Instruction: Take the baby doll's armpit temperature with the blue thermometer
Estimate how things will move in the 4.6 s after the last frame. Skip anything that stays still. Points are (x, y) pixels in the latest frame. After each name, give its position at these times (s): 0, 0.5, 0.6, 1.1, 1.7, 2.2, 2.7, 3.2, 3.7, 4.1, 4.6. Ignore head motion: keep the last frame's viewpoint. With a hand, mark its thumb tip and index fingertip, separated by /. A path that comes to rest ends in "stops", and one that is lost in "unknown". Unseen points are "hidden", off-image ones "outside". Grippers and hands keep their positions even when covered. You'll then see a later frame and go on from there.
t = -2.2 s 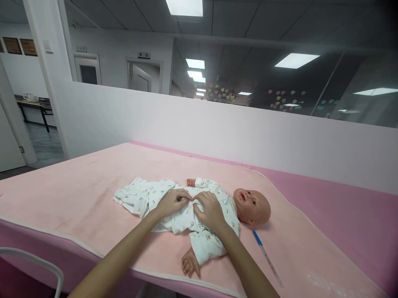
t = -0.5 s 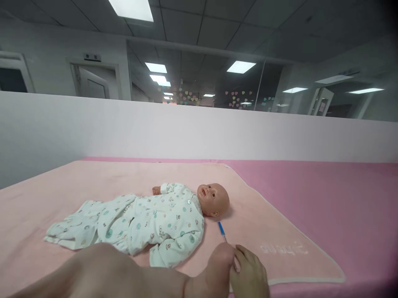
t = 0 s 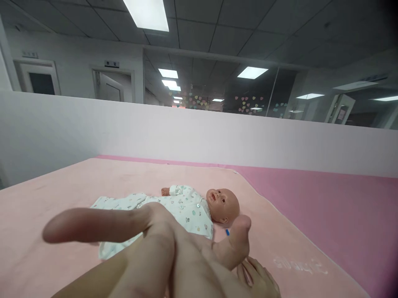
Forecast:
blue-capped thermometer: (229, 238) (241, 257) (237, 255) (236, 195) (182, 179) (173, 172) (179, 187) (181, 197) (184, 198) (234, 230) (233, 250)

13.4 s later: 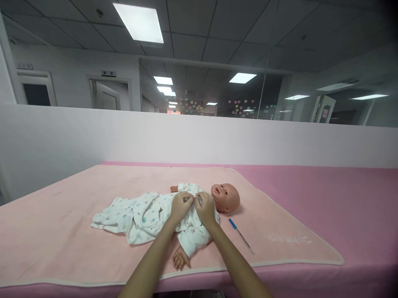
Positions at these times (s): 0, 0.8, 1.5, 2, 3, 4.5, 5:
left hand: (192, 197)/(197, 202) (190, 196)/(194, 198) (189, 197)/(192, 198) (189, 197)/(193, 196) (176, 203)/(181, 207) (180, 207)/(180, 203) (177, 204)/(179, 201)

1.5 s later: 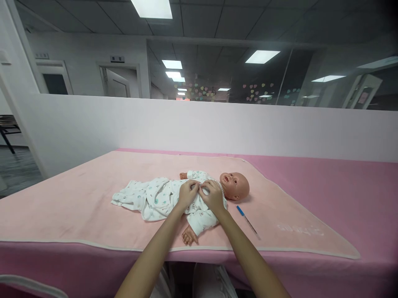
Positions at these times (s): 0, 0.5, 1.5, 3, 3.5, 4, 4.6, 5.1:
left hand: (198, 183)/(201, 185) (198, 184)/(202, 183) (186, 189)/(190, 192) (189, 192)/(189, 189) (187, 189)/(188, 187) (187, 190)/(189, 189) (187, 191)/(187, 191) (202, 176)/(206, 177)
right hand: (202, 187)/(201, 189) (202, 186)/(200, 184) (204, 184)/(203, 185) (203, 185)/(202, 186) (203, 185)/(202, 185) (203, 185)/(202, 186) (207, 188)/(205, 189) (252, 221)/(251, 219)

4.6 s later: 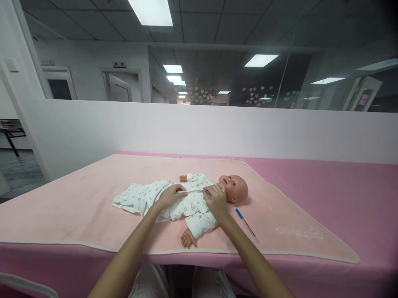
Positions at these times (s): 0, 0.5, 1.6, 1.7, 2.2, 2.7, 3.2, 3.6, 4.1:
left hand: (186, 193)/(186, 193) (201, 179)/(205, 180) (195, 174)/(197, 177) (192, 173)/(194, 173) (194, 179)/(196, 175) (194, 180)/(198, 175) (193, 179)/(194, 179) (189, 183)/(191, 177) (190, 184)/(186, 180)
right hand: (206, 190)/(204, 192) (250, 224)/(250, 222) (210, 182)/(206, 185) (209, 183)/(206, 187) (209, 184)/(206, 187) (210, 186)/(206, 188) (210, 187)/(206, 188) (209, 186)/(205, 188) (246, 176)/(242, 176)

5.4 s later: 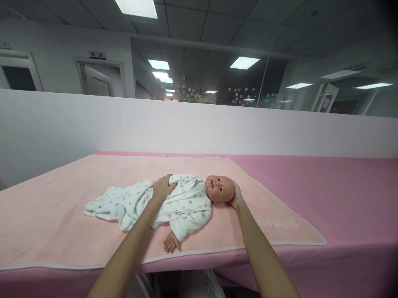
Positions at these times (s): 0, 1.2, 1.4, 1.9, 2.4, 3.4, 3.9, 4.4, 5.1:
left hand: (175, 184)/(173, 176) (176, 183)/(173, 176) (175, 183)/(173, 176) (176, 183)/(173, 176) (176, 183)/(173, 177) (180, 193)/(180, 183) unknown
right hand: (230, 178)/(216, 182) (229, 179)/(217, 181) (229, 180)/(218, 181) (228, 180)/(218, 181) (229, 180)/(219, 181) (233, 180)/(224, 180) (195, 192)/(190, 192) (195, 188)/(195, 186) (208, 175)/(205, 174)

